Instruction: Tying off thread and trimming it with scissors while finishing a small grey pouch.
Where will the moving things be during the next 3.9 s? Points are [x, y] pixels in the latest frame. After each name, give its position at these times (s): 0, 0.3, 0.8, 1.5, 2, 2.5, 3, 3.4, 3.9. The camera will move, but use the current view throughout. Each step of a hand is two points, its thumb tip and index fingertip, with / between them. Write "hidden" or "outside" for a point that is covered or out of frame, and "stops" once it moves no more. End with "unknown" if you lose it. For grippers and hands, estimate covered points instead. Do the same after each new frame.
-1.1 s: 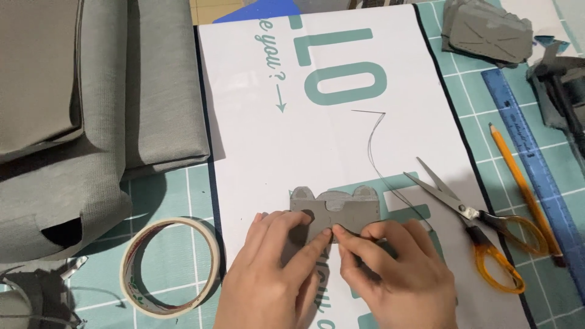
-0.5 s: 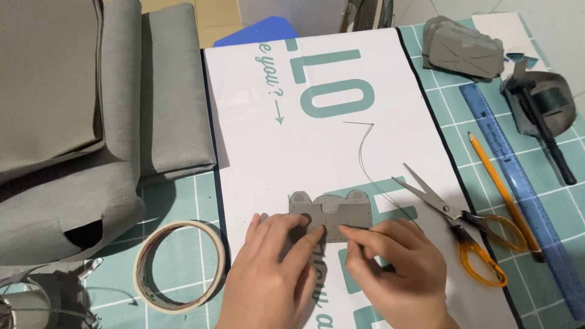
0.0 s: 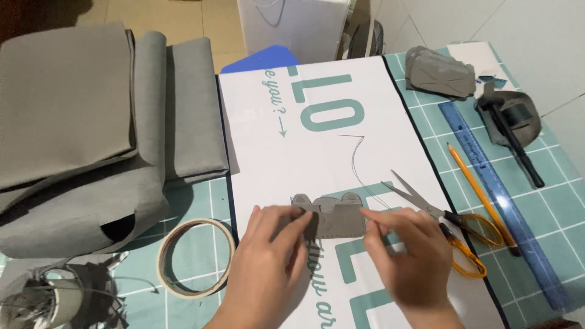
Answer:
small grey bear-shaped pouch: [328, 217] [328, 219] [332, 222] [347, 206] [324, 175] [324, 174] [321, 173] [320, 167] [318, 166]
left hand: [301, 240]/[310, 215] [310, 238]/[284, 201] [305, 235]/[298, 204] [298, 187]/[305, 197] [299, 164]/[308, 171] [315, 176]/[314, 174] [313, 175]/[313, 176] [290, 162]/[309, 176] [276, 159]/[304, 162]
right hand: [369, 225]/[364, 212] [354, 236]/[367, 213] [368, 230]/[370, 222] [362, 166]/[355, 170] [328, 185]/[329, 174] [333, 175]/[326, 174] [333, 173]/[326, 171] [358, 149]/[335, 158] [350, 161]/[346, 155]

